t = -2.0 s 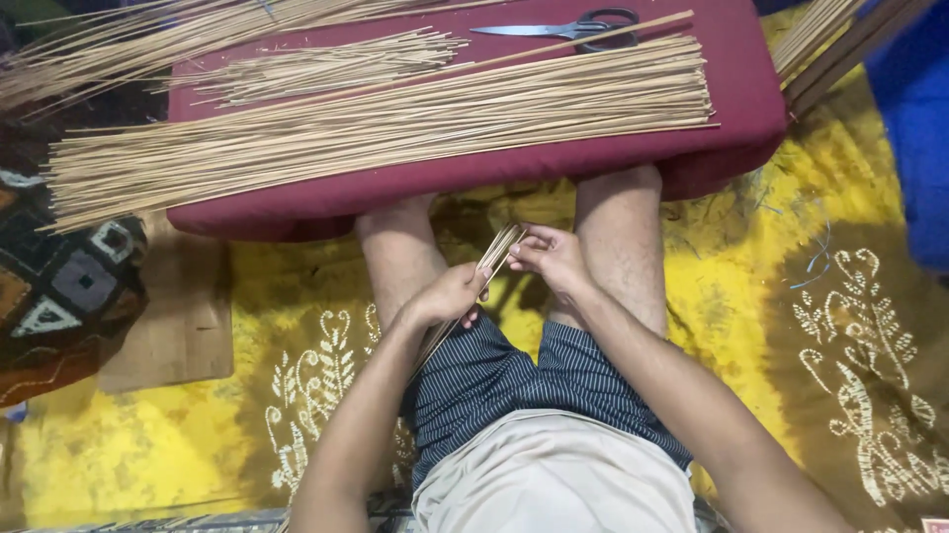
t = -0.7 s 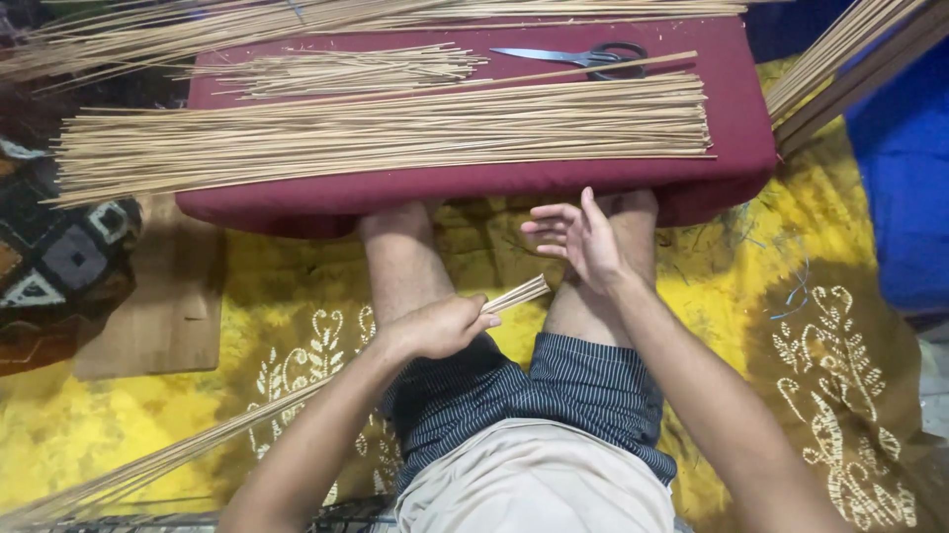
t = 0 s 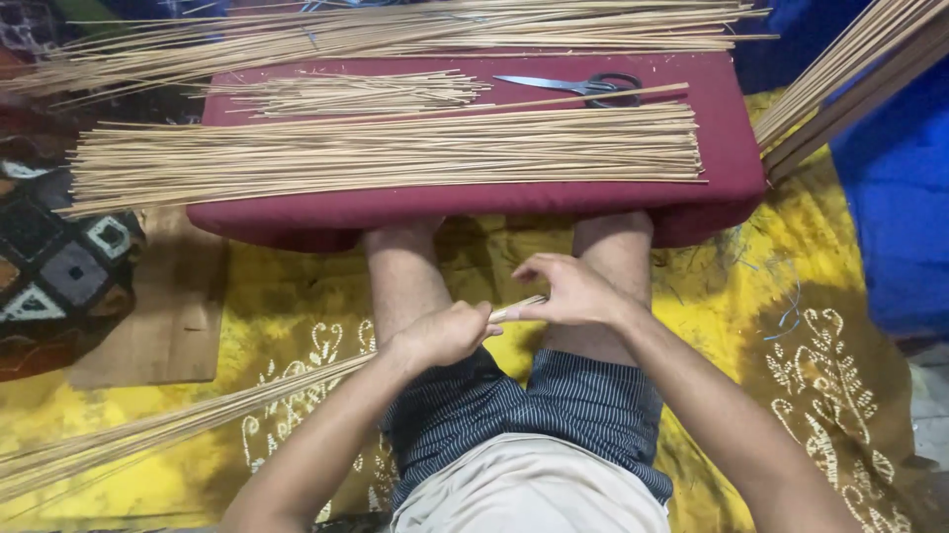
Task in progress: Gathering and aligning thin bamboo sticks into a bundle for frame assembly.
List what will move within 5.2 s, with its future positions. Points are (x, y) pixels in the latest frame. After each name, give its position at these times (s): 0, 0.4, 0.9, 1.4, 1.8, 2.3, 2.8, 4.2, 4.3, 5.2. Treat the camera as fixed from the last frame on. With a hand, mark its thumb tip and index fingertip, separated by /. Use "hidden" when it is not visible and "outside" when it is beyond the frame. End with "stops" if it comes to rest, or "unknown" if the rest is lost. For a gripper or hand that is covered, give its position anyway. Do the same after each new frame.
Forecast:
bundle of thin bamboo sticks: (267, 392) (264, 404) (256, 383) (264, 419) (256, 383) (260, 401) (258, 413) (275, 412) (284, 406) (275, 400)
left hand: (502, 334)/(480, 331) (514, 325)/(491, 320) (505, 336)/(492, 334) (507, 309)/(504, 333) (512, 328)/(488, 323) (510, 318)/(499, 329) (515, 331)/(492, 327) (491, 327)/(474, 324) (500, 332)/(482, 328) (488, 326)/(474, 326)
right hand: (520, 320)/(514, 278) (529, 316)/(543, 309) (528, 337)/(545, 323) (537, 303)/(540, 294) (531, 327)/(544, 323) (534, 311)/(543, 300) (528, 317)/(546, 312) (581, 200)/(552, 224) (599, 190)/(549, 223) (531, 226)/(516, 245)

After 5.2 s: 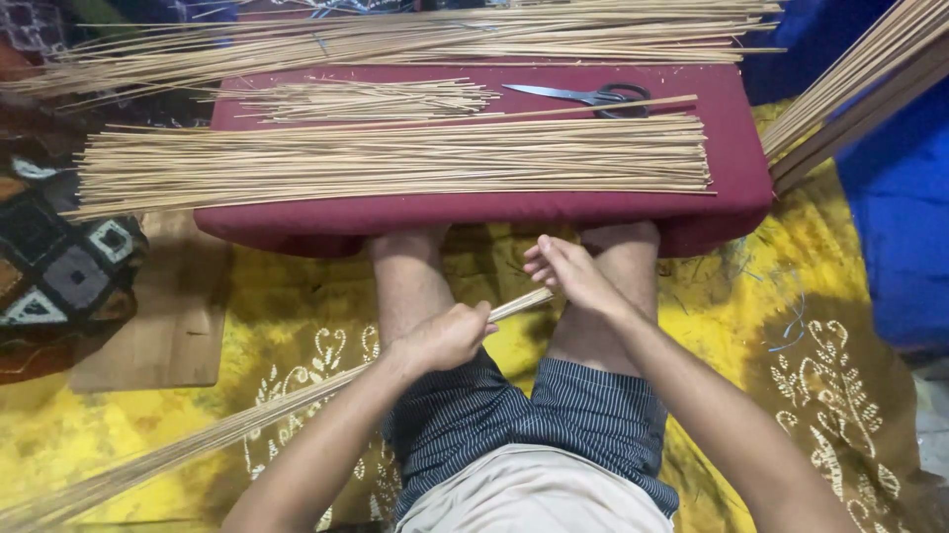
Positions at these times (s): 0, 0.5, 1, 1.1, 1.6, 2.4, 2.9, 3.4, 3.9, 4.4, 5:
bundle of thin bamboo sticks: (282, 406) (296, 415) (291, 421) (289, 424) (266, 445) (416, 392) (412, 384) (410, 394) (234, 465) (277, 411) (269, 413)
single thin bamboo stick: hidden hidden hidden hidden (380, 266) (419, 393) hidden hidden hidden hidden hidden
left hand: (497, 335)/(483, 335) (475, 314)/(461, 317) (477, 317)/(462, 318) (478, 318)/(463, 319) (487, 354)/(467, 352) (495, 327)/(484, 342) (489, 313)/(490, 330) (496, 307)/(494, 324) (508, 338)/(488, 344) (517, 347)/(495, 345) (523, 342)/(495, 330)
right hand: (541, 235)/(525, 254) (580, 167)/(583, 159) (582, 169)/(583, 165) (585, 169)/(586, 166) (554, 254)/(555, 256) (511, 326)/(518, 322) (542, 286)/(544, 269) (526, 283)/(539, 263) (608, 221)/(571, 233) (571, 237)/(517, 271) (539, 320)/(546, 312)

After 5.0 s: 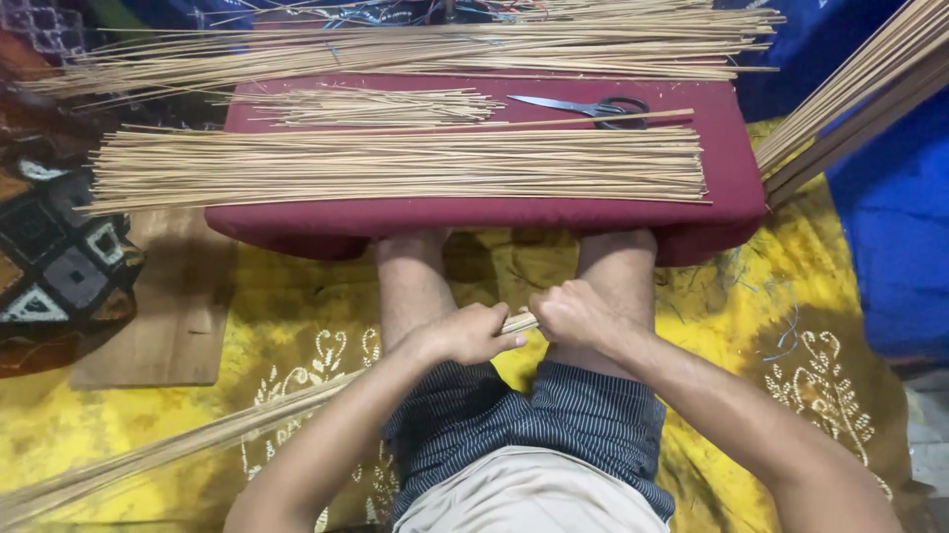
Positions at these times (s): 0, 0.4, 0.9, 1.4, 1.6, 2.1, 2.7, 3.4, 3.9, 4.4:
bundle of thin bamboo sticks: (274, 409) (272, 396) (274, 416) (267, 379) (272, 420) (267, 380) (270, 402) (269, 391) (275, 413) (274, 420)
left hand: (526, 343)/(499, 332) (518, 339)/(499, 340) (523, 342)/(509, 347) (507, 336)/(501, 327) (517, 349)/(506, 347) (495, 335)/(497, 331) (504, 349)/(499, 351) (507, 349)/(491, 353) (497, 355)/(497, 364) (511, 353)/(504, 355)
right hand: (541, 324)/(548, 316) (539, 336)/(555, 325) (534, 312)/(541, 308) (535, 332)/(549, 326) (533, 316)/(541, 307) (529, 333)/(547, 329) (534, 345)/(547, 333) (528, 350)/(541, 342) (524, 334)/(540, 326) (524, 325)/(535, 316)

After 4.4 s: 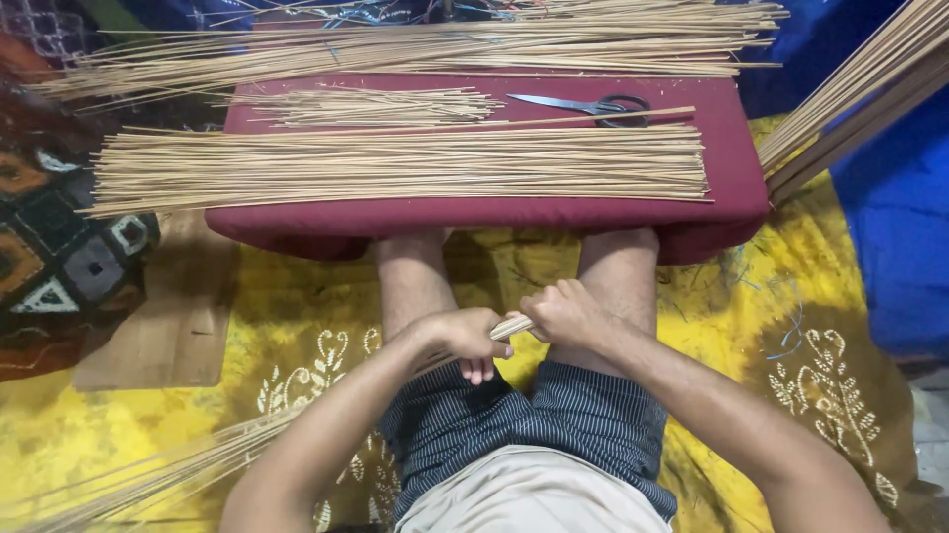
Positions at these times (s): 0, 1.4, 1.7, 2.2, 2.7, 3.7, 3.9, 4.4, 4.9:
bundle of thin bamboo sticks: (274, 423) (287, 403) (286, 407) (283, 407) (271, 416) (410, 368) (408, 370) (392, 371) (403, 372)
single thin bamboo stick: hidden hidden hidden hidden (421, 308) (423, 372) (423, 376) (415, 368) (428, 373)
left hand: (511, 354)/(504, 357) (467, 330)/(462, 334) (466, 329)/(464, 333) (459, 336)/(463, 332) (462, 356)/(464, 354) (474, 338)/(476, 342) (482, 336)/(484, 339) (469, 342)/(468, 350) (488, 334)/(482, 337)
right hand: (525, 326)/(536, 317) (580, 189)/(585, 178) (579, 174)/(577, 170) (586, 170)/(587, 169) (551, 288)/(554, 286) (524, 320)/(520, 319) (538, 315)/(533, 311) (551, 310)/(547, 305) (554, 284)/(558, 271)

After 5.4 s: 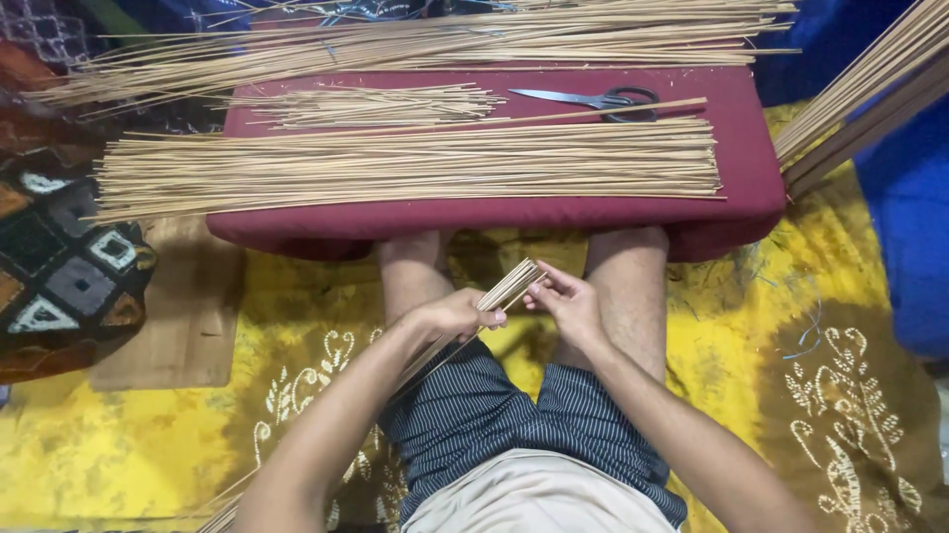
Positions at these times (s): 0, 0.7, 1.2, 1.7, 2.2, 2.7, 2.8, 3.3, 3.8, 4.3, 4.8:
bundle of thin bamboo sticks: (415, 366) (421, 368) (416, 379) (289, 405) (287, 403) (266, 380) (266, 389) (268, 414) (268, 407) (268, 390) (273, 425)
left hand: (506, 318)/(499, 320) (509, 320)/(504, 330) (508, 346)/(507, 352) (509, 361)/(501, 367) (502, 363)/(488, 372) (504, 358)/(500, 357) (508, 365)/(499, 359) (507, 371)/(494, 379) (516, 358)/(499, 359) (511, 343)/(504, 349) (513, 364)/(500, 374)
right hand: (534, 287)/(541, 261) (530, 290)/(545, 258) (592, 234)/(554, 242) (562, 251)/(504, 280) (564, 251)/(511, 280) (519, 369)/(535, 361) (525, 360)/(536, 356) (520, 353)/(535, 343) (535, 335)/(548, 331) (538, 344)/(550, 337) (529, 334)/(544, 331)

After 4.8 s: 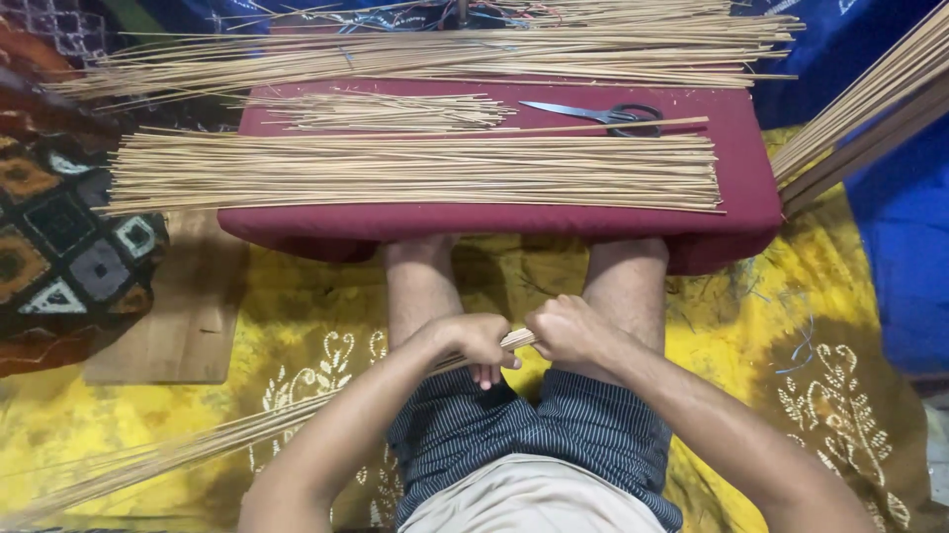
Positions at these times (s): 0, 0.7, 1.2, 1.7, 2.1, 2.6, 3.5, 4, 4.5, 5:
bundle of thin bamboo sticks: (274, 420) (269, 374) (273, 419) (284, 415) (285, 388) (284, 391) (276, 384) (278, 388) (275, 401) (276, 352)
left hand: (515, 367)/(502, 377) (501, 347)/(496, 356) (514, 369)/(507, 373) (523, 357)/(509, 367) (499, 360)/(496, 371) (476, 353)/(478, 358) (499, 344)/(499, 342) (502, 353)/(499, 355) (524, 354)/(512, 356) (503, 340)/(503, 340)
right hand: (531, 339)/(546, 336) (533, 351)/(544, 347) (526, 340)/(539, 339) (557, 258)/(510, 297) (567, 253)/(513, 287) (630, 218)/(559, 244) (536, 334)/(552, 335) (541, 332)/(555, 326) (541, 333)/(556, 327) (539, 357)/(554, 347)

